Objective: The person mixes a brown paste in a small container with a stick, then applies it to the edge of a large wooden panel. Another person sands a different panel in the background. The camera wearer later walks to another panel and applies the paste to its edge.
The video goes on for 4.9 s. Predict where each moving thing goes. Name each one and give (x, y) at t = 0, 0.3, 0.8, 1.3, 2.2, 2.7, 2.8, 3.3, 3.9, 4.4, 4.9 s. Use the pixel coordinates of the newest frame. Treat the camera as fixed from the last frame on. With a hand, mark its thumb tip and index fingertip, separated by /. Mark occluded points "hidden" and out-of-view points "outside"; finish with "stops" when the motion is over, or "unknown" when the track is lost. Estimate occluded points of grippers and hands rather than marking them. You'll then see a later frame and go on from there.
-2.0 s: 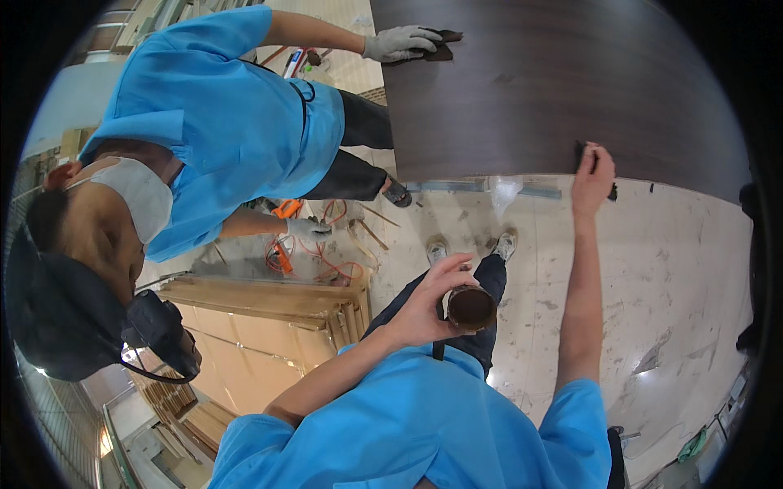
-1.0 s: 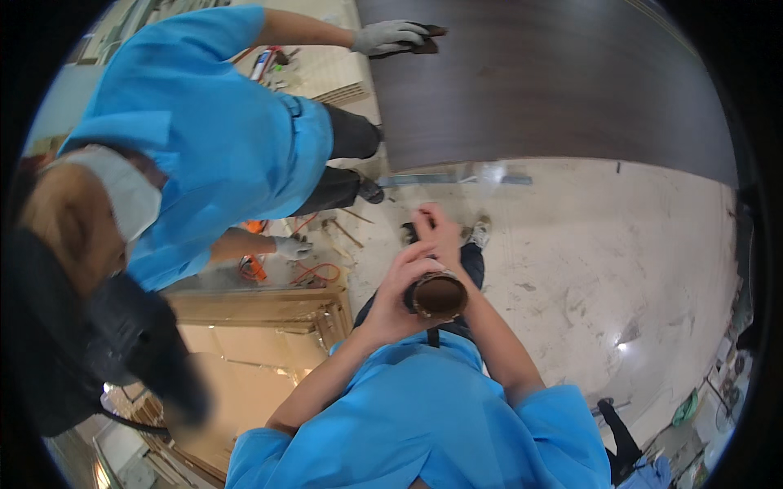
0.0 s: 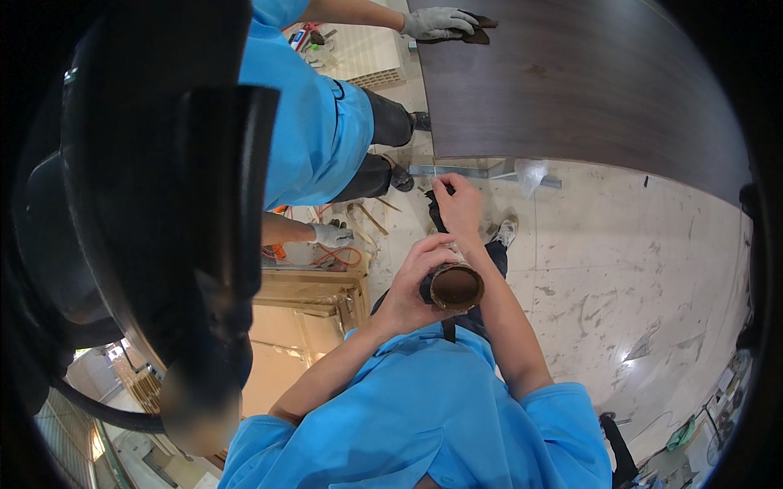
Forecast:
small can of brown paste: (454, 286) (451, 286) (455, 288) (463, 286) (479, 280) (496, 279) (500, 277) (522, 274) (527, 272) (458, 283) (442, 287)
thin white swab stick: (434, 172) (438, 171) (452, 167) (496, 169) (561, 167) (562, 170) (563, 168) (604, 170) (665, 143) (430, 133) (403, 203)
black cloth rag: (437, 210) (437, 209) (449, 204) (482, 202) (544, 201) (553, 203) (555, 202) (589, 202) (645, 161) (508, 151) (407, 229)
left hand: (461, 310)/(460, 258) (458, 309)/(457, 257) (460, 309)/(462, 258) (467, 308)/(470, 257) (484, 306)/(491, 251) (498, 305)/(509, 249) (501, 305)/(514, 248) (524, 300)/(535, 245) (528, 294)/(536, 243) (475, 302)/(461, 248) (458, 307)/(442, 255)
right hand: (437, 179)/(439, 181) (439, 178)/(441, 181) (455, 176)/(458, 177) (491, 174)/(493, 174) (552, 173)/(553, 174) (566, 175)/(568, 176) (566, 175)/(568, 177) (593, 173)/(595, 177) (657, 141)/(656, 144) (438, 135)/(444, 136) (404, 203)/(409, 205)

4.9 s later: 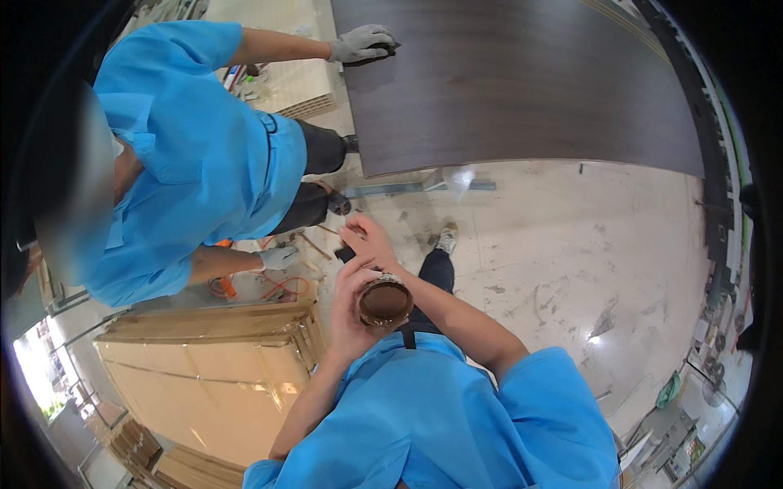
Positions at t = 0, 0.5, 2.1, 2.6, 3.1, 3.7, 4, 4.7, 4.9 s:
small can of brown paste: (384, 303) (383, 267) outside outside outside outside outside outside outside
thin white swab stick: (339, 229) hidden outside outside outside outside outside outside outside
black cloth rag: (346, 253) (470, 276) outside outside outside outside outside outside outside
left hand: (404, 319)/(379, 273) (401, 287)/(374, 240) outside outside outside outside outside outside outside
right hand: (341, 229)/(345, 230) (463, 239)/(462, 239) outside outside outside outside outside outside outside

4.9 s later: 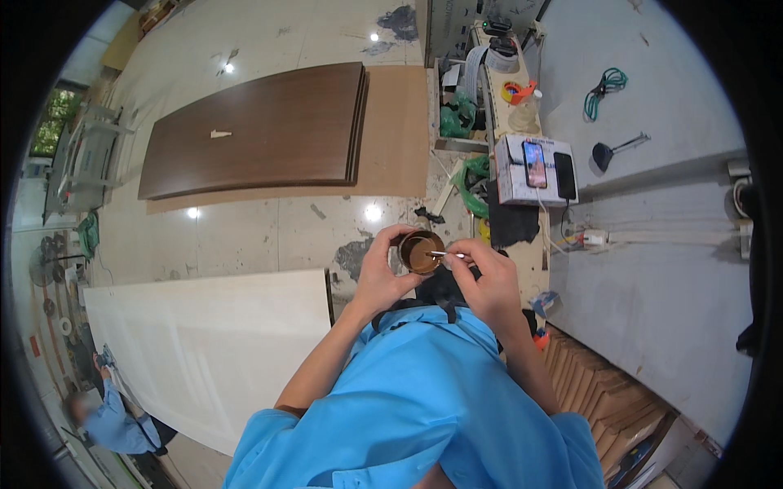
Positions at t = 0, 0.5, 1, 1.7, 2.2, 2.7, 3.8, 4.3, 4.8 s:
small can of brown paste: (421, 252) (441, 124) (430, 67) (370, 7) outside outside outside outside outside
thin white swab stick: (442, 254) (474, 111) (447, 60) (380, 9) outside outside outside outside outside
black cloth rag: (489, 263) (494, 132) (463, 74) (412, 80) (425, 26) (396, 1) outside outside outside
left hand: (425, 274)/(410, 229) (447, 148)/(432, 108) (432, 84)/(428, 55) (375, 16)/(368, 1) outside outside outside outside outside
right hand: (449, 259)/(453, 250) (480, 115)/(484, 111) (449, 62)/(457, 59) (399, 74)/(409, 84) (426, 19)/(428, 21) outside outside outside outside

